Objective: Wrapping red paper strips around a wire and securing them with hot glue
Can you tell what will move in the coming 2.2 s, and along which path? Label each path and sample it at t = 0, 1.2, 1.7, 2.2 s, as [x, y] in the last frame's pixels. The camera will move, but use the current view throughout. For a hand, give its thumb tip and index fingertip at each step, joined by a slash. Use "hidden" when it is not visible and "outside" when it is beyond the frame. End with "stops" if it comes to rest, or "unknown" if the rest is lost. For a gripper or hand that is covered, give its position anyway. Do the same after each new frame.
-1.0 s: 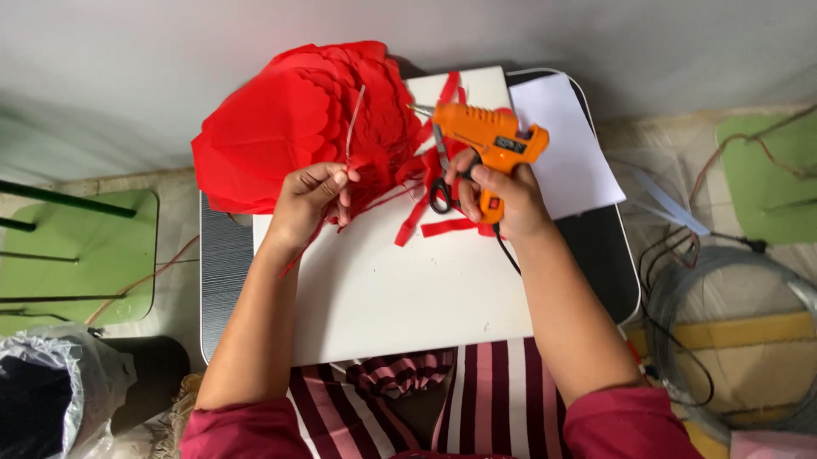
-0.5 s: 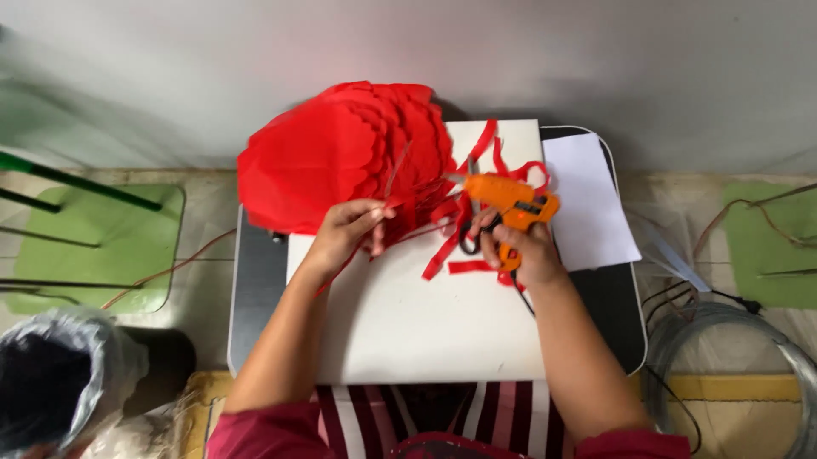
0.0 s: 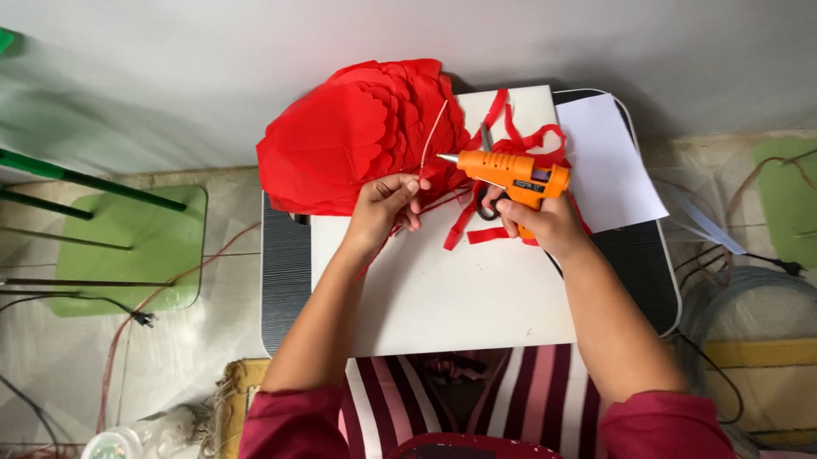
orange hot glue gun: [513, 175] [498, 190] stops
right hand: [502, 204]/[499, 189] [489, 213]/[487, 206] stops

